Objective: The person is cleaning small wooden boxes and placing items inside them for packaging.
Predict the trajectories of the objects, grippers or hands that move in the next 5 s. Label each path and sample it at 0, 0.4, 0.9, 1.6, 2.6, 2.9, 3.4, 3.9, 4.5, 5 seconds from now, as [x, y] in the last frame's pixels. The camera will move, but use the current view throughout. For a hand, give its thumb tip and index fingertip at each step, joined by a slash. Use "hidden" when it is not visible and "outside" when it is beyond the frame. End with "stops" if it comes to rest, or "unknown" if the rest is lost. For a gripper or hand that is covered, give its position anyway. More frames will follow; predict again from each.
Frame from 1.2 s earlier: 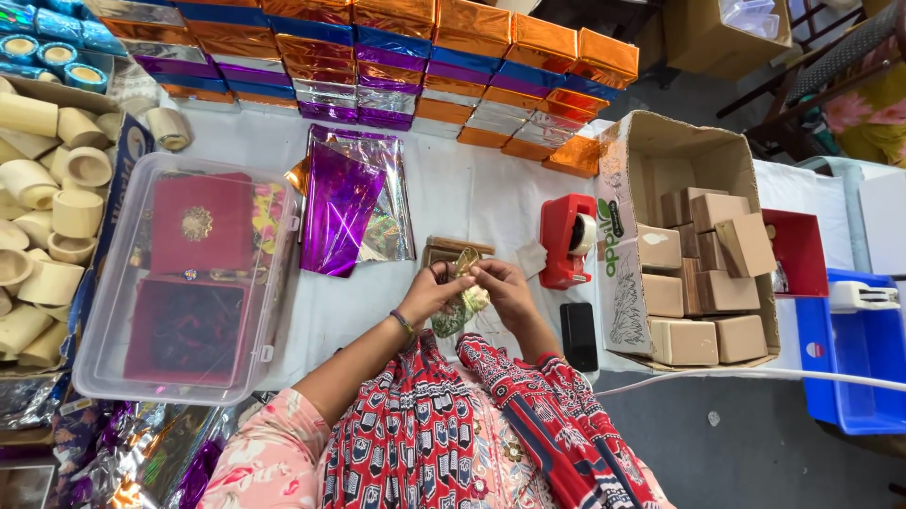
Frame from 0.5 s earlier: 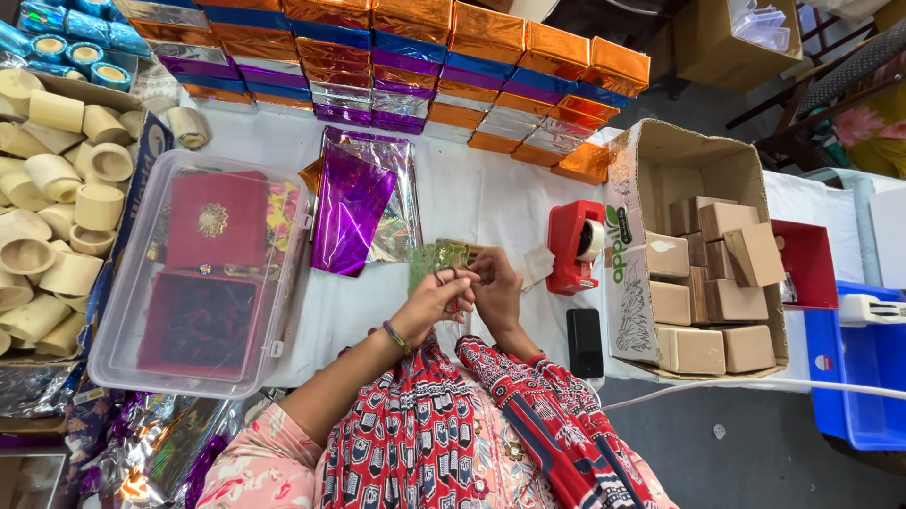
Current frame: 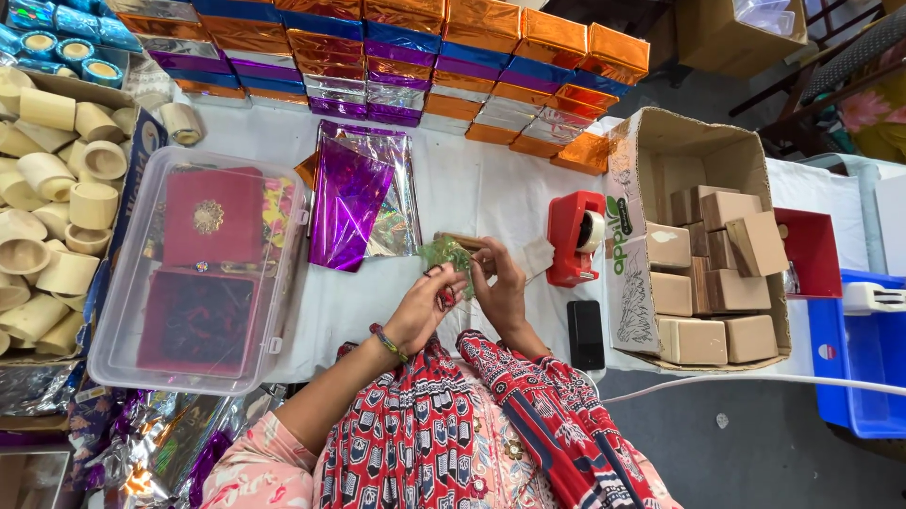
green-gold foil sheet: [446, 263] [444, 276] [460, 268] [460, 260] [465, 268] [459, 263] [464, 265] [459, 269] [453, 278] [451, 274]
left hand: [445, 270]/[461, 264] [440, 260]/[463, 257] [462, 279]/[434, 245] [451, 259]/[453, 247] [430, 245]/[447, 252] [447, 259]/[447, 248] [449, 258]/[457, 249] [443, 265]/[442, 255] [423, 264]/[429, 270] [418, 273]/[427, 265]
right hand: [474, 264]/[483, 239] [461, 270]/[467, 249] [475, 259]/[477, 243] [495, 268]/[477, 234] [491, 254]/[489, 246] [489, 254]/[487, 248] [482, 260]/[482, 237] [475, 261]/[474, 250] [489, 259]/[473, 267] [474, 294]/[462, 268]

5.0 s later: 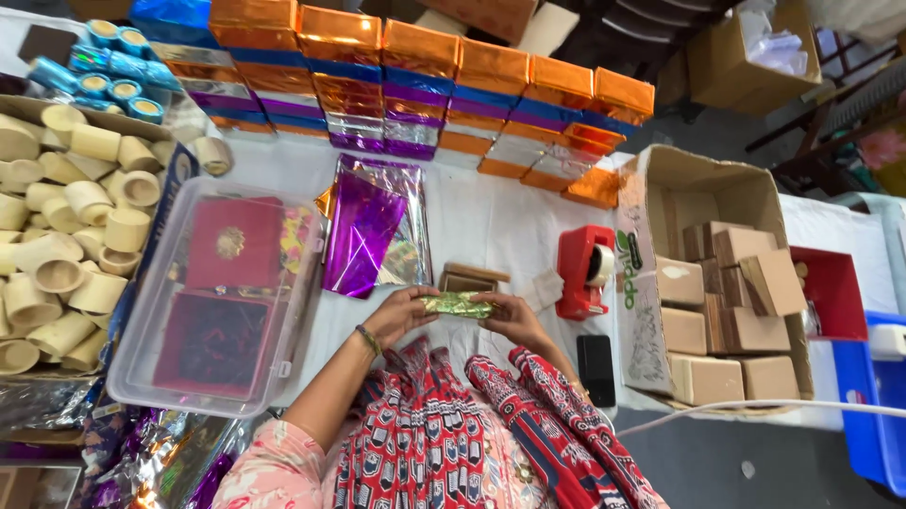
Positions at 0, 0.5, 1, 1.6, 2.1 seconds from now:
left hand: [427, 303]/[436, 295] [436, 299]/[436, 305] [440, 301]/[433, 300] [439, 308]/[438, 297] [459, 314]/[460, 264]
right hand: [481, 324]/[470, 298] [484, 297]/[480, 299] [479, 305]/[482, 303] [479, 323]/[483, 297] [459, 335]/[470, 302]

